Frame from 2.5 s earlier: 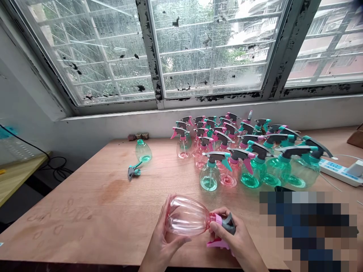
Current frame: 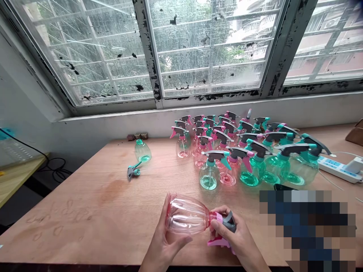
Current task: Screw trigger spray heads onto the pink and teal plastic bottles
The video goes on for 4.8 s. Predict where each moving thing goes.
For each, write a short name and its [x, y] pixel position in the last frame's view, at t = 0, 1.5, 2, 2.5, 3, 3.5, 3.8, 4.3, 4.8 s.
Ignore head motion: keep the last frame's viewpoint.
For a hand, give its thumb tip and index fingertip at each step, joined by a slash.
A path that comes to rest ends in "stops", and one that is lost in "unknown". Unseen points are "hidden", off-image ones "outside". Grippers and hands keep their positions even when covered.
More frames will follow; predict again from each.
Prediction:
left hand: [187, 231]/[169, 195] [188, 232]/[172, 196] [187, 231]/[172, 195] [188, 233]/[171, 196] [187, 233]/[171, 196] [187, 232]/[171, 196] [186, 230]/[170, 195] [187, 226]/[173, 195] [184, 222]/[175, 196]

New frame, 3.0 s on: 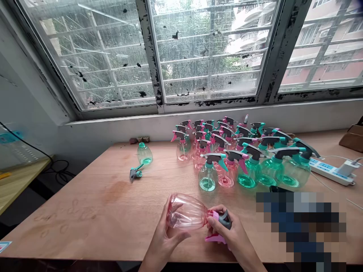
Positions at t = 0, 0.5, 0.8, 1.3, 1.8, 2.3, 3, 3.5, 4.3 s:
left hand: [187, 229]/[172, 195] [187, 228]/[172, 195] [186, 226]/[171, 195] [188, 223]/[174, 194] [184, 219]/[176, 195] [181, 219]/[173, 198] [179, 218]/[174, 207] [182, 221]/[175, 203] [184, 224]/[174, 199]
right hand: [209, 216]/[210, 215] [209, 217]/[210, 216] [210, 216]/[211, 216] [210, 216]/[210, 216] [210, 215]/[211, 216] [210, 216]/[210, 216] [210, 216]/[211, 219] [210, 216]/[211, 224] [212, 216]/[212, 220]

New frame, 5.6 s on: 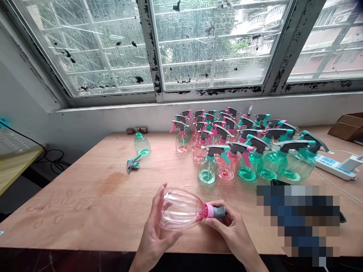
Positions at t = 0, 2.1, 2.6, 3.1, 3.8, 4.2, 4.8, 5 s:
pink translucent bottle: [181, 209] [182, 154] stops
pink and grey trigger spray head: [217, 212] [184, 136] stops
teal translucent bottle: [142, 145] [142, 145] [142, 145] [142, 145] [142, 145] [142, 145] [133, 169] [150, 216]
teal and grey trigger spray head: [133, 165] [133, 165] [133, 165] [133, 165] [133, 165] [131, 169] [156, 194] [194, 217]
left hand: [179, 230]/[164, 189] [176, 159]/[173, 155] [181, 160]/[178, 155] [143, 161]/[143, 158] [143, 138]/[139, 134] [143, 141]/[140, 137] [133, 165]/[134, 154] [163, 229]/[147, 190]

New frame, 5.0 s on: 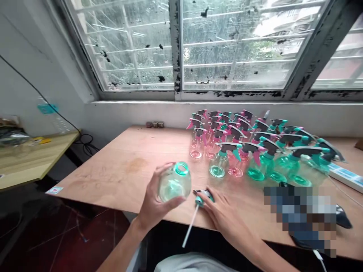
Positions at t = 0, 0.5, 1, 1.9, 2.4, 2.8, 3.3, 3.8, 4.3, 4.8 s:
teal translucent bottle: [175, 184] [196, 194] [196, 192] [198, 191] [200, 191] [201, 190] stops
teal and grey trigger spray head: [203, 198] [240, 191] [256, 184] [232, 197] [232, 199] [232, 204] stops
left hand: [184, 193]/[173, 165] [201, 208]/[192, 186] [203, 206]/[194, 183] [196, 191]/[194, 175] [202, 201]/[190, 173] [202, 206]/[186, 171] [200, 205]/[188, 172] [200, 208]/[190, 174] [199, 204]/[190, 174] [197, 199]/[193, 175]
right hand: [205, 202]/[196, 191] [243, 193]/[241, 180] [257, 188]/[259, 175] [228, 197]/[220, 197] [228, 198]/[221, 198] [224, 202]/[223, 197] [226, 200]/[224, 195] [226, 200]/[226, 196] [225, 203]/[225, 197] [223, 205]/[224, 198]

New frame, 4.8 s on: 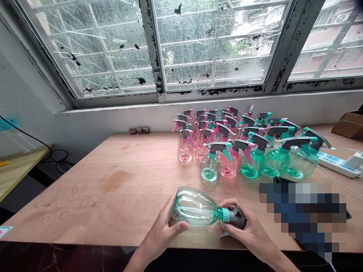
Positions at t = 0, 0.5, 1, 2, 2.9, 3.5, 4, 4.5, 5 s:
left hand: [188, 222]/[183, 187] [184, 213]/[187, 190] [191, 230]/[177, 186] [193, 236]/[178, 187] [191, 233]/[179, 188] [191, 230]/[177, 187] stops
right hand: [220, 222]/[220, 212] [221, 225]/[220, 212] [223, 218]/[223, 209] [222, 219]/[221, 211] [222, 218]/[221, 210] [223, 216]/[221, 209] stops

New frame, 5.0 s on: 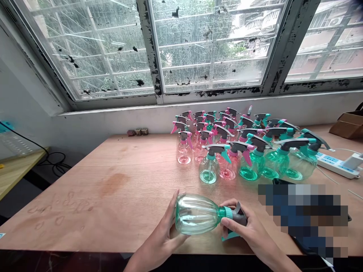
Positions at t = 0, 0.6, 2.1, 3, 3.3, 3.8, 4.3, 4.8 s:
left hand: [189, 234]/[177, 191] [190, 239]/[173, 190] [191, 243]/[178, 192] [192, 244]/[177, 192] [189, 238]/[177, 192] [190, 239]/[177, 192] [188, 235]/[176, 191] [191, 240]/[177, 191]

